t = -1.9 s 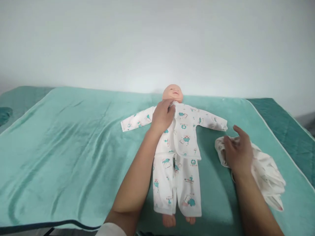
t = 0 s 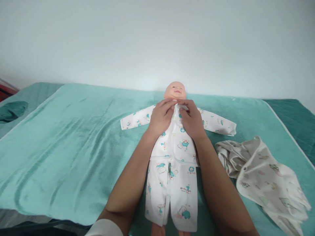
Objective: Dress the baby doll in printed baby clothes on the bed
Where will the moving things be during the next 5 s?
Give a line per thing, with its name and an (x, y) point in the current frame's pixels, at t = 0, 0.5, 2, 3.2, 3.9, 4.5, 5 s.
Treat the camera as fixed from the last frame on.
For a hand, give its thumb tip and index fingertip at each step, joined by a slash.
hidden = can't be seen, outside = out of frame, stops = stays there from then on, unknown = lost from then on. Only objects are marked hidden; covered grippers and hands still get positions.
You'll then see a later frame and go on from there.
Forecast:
left hand: (172, 107)/(180, 103) (172, 108)/(181, 105) (170, 122)/(176, 118) (171, 123)/(175, 118) (171, 122)/(176, 118) (171, 125)/(175, 125) (174, 137)/(173, 138)
right hand: (182, 109)/(179, 104) (182, 110)/(179, 103) (180, 127)/(179, 116) (180, 127)/(175, 120) (181, 128)/(174, 122) (184, 127)/(179, 130) (178, 131)/(175, 136)

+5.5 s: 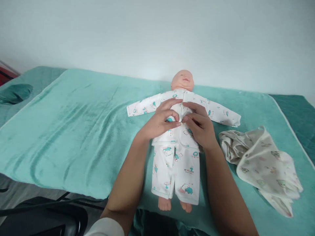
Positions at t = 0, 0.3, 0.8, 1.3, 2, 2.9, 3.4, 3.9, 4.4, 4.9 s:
white baby shirt with teal print: (181, 118) (180, 119) (180, 119) (180, 119) (181, 119) (198, 115) (203, 113) (204, 126) (206, 117) (153, 119)
left hand: (181, 123)/(178, 125) (176, 124)/(177, 126) (176, 124)/(177, 126) (176, 123)/(177, 126) (183, 123)/(179, 123) (162, 99)/(161, 104) (151, 98)/(152, 97) (158, 100)/(164, 94) (148, 99)/(150, 96) (149, 97)/(152, 98)
right hand: (185, 118)/(182, 123) (185, 119)/(182, 123) (185, 120)/(181, 124) (182, 122)/(179, 125) (183, 118)/(189, 121) (197, 105)/(199, 102) (212, 101)/(211, 94) (201, 101)/(194, 98) (206, 98)/(199, 94) (157, 100)/(156, 100)

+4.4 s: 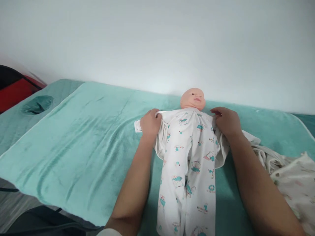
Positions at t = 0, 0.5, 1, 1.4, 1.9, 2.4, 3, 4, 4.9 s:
baby doll with white cloth body: (190, 142) (190, 142) (192, 143) (201, 141) (193, 142) (191, 141) (195, 143) (184, 140) (179, 143)
white baby shirt with teal print: (220, 139) (162, 136) (165, 139) (167, 138) (162, 140) (160, 141) (218, 146) (217, 144) (216, 139)
left hand: (157, 115)/(159, 111) (158, 114)/(160, 113) (157, 113)/(159, 117) (151, 116)/(154, 119) (157, 119)/(162, 113) (153, 119)/(158, 113) (199, 127)/(207, 123) (216, 125)/(215, 125) (206, 114)/(211, 110)
right hand: (220, 117)/(211, 111) (167, 118)/(165, 117) (168, 120)/(166, 120) (181, 111)/(181, 113) (167, 116)/(164, 115) (215, 130)/(213, 120) (216, 127)/(215, 117) (226, 125)/(224, 119) (236, 125)/(237, 120)

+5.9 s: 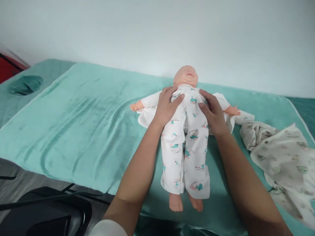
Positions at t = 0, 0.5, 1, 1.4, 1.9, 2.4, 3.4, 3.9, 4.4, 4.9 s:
white baby pants with teal print: (185, 141) (186, 145) (186, 148) (185, 152) (186, 155) (185, 154) (185, 153) (185, 156) (186, 161) (185, 163)
left hand: (181, 95)/(180, 89) (194, 99)/(187, 100) (193, 101)/(183, 105) (186, 99)/(177, 107) (173, 121)/(168, 129) (167, 124)/(167, 123) (177, 135)/(168, 133) (177, 137)/(167, 138) (177, 139)/(168, 141) (177, 166)/(169, 157)
right hand: (200, 104)/(201, 92) (190, 112)/(196, 95) (197, 119)/(204, 120) (202, 128)/(207, 132) (197, 128)/(206, 130) (201, 126)/(205, 128) (195, 128)/(203, 132) (201, 133)/(211, 141) (193, 158)/(200, 154) (195, 157)/(202, 158)

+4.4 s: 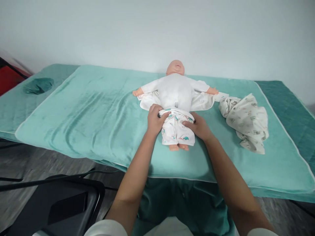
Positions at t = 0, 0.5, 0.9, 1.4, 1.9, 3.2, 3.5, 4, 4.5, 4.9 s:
white baby pants with teal print: (178, 128) (178, 129) (177, 130) (178, 133) (176, 140) (174, 161) (173, 151) (180, 128) (196, 175) (195, 184)
left hand: (169, 111)/(163, 113) (171, 130)/(165, 125) (171, 132)/(165, 121) (178, 153)/(173, 126) (172, 151)/(168, 133) (157, 171)/(168, 152) (143, 168)/(152, 161) (167, 151)/(149, 125) unknown
right hand: (181, 122)/(187, 122) (183, 121)/(189, 124) (181, 156)/(185, 134) (178, 147)/(184, 135) (182, 151)/(185, 147) (185, 179)/(182, 168) (195, 173)/(200, 159) (197, 94)/(218, 80) unknown

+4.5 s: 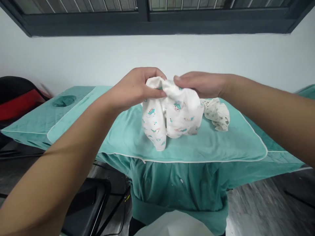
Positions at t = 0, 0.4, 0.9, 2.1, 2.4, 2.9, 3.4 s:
baby doll with white cloth body: (168, 100) (168, 100) (168, 100) (166, 98) (146, 90) (120, 93) (122, 92)
white baby shirt with teal print: (185, 105) (185, 105) (185, 105) (185, 105) (185, 105) (185, 105) (175, 107)
white baby pants with teal print: (171, 111) (171, 116) (155, 96) (146, 120) stops
left hand: (166, 92)/(164, 86) (162, 97)/(157, 106) (162, 95)/(155, 81) (161, 96)/(164, 100) (142, 88)/(146, 93) (116, 96)/(120, 101) (146, 109)/(142, 112)
right hand: (170, 81)/(174, 95) (185, 94)/(192, 96) (161, 73)/(161, 85) (166, 86)/(171, 85) (151, 81)/(155, 82) (124, 83)/(127, 82) (163, 98)/(167, 98)

